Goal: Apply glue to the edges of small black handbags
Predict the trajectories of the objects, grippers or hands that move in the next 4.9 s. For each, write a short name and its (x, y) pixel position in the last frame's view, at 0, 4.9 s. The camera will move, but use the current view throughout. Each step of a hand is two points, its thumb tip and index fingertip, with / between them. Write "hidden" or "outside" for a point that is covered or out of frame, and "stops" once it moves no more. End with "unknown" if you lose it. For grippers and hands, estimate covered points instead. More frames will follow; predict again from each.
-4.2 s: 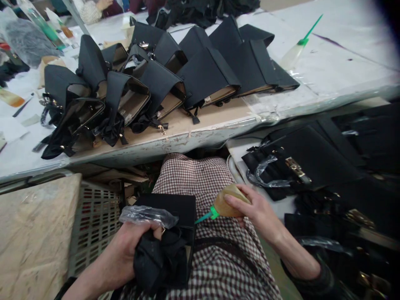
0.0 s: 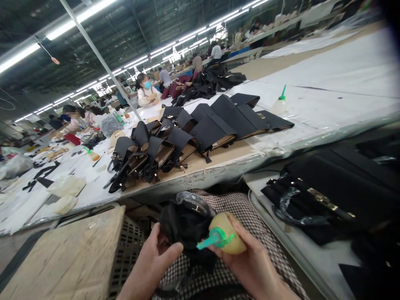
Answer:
amber glue bottle with green nozzle: (226, 234) (242, 201)
left hand: (180, 241)/(173, 221) (190, 199)/(190, 201)
right hand: (229, 220)/(222, 216) (236, 203)/(243, 190)

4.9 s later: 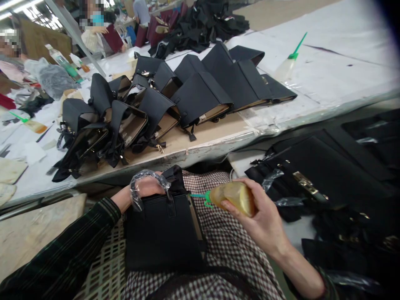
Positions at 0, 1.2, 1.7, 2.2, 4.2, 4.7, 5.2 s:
amber glue bottle with green nozzle: (231, 197) (236, 223) (236, 235) (255, 221) (177, 121) (182, 137) (168, 141)
left hand: (166, 188)/(166, 190) (170, 196)/(172, 193) (173, 195)/(174, 193) (155, 226)/(157, 224) unknown
right hand: (223, 201)/(234, 182) (226, 225)/(234, 205) (227, 234)/(230, 217) (253, 216)/(255, 205) (177, 128)/(180, 122) (179, 142)/(181, 132) (174, 157)/(177, 136)

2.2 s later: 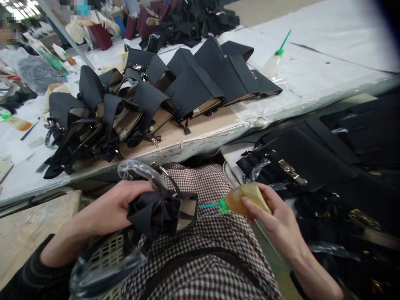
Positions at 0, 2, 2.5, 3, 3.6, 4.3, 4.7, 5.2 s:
small black handbag with plastic-wrapped handles: (159, 212) hidden hidden hidden (156, 217) (150, 209) (152, 203) (146, 203)
amber glue bottle with green nozzle: (245, 201) (171, 113) (177, 128) (163, 133) (163, 134) (163, 134) (164, 133) (208, 165)
right hand: (243, 197)/(245, 188) (172, 120)/(175, 114) (174, 133)/(176, 123) (169, 149)/(172, 128) (182, 199)/(181, 204) (201, 160)/(202, 156) (163, 141)/(166, 129) (209, 173)/(207, 155)

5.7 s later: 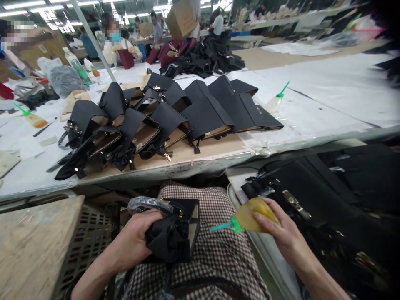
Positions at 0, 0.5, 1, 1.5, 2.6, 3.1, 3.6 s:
small black handbag with plastic-wrapped handles: (172, 229) (177, 222) (174, 229) (173, 230) (170, 241) stops
amber glue bottle with green nozzle: (254, 216) (237, 206) (230, 203) (234, 206) (232, 227) (236, 248) (236, 234)
left hand: (165, 234)/(164, 238) (175, 226)/(171, 227) (171, 238)/(175, 239) (169, 240)/(170, 244) (170, 261)/(176, 262) (168, 256)/(174, 261) (169, 256)/(174, 260)
right hand: (256, 211)/(253, 201) (233, 206)/(240, 195) (225, 202)/(232, 193) (234, 203)/(236, 198) (228, 223)/(230, 215) (231, 242)/(228, 232) (233, 229)/(235, 220)

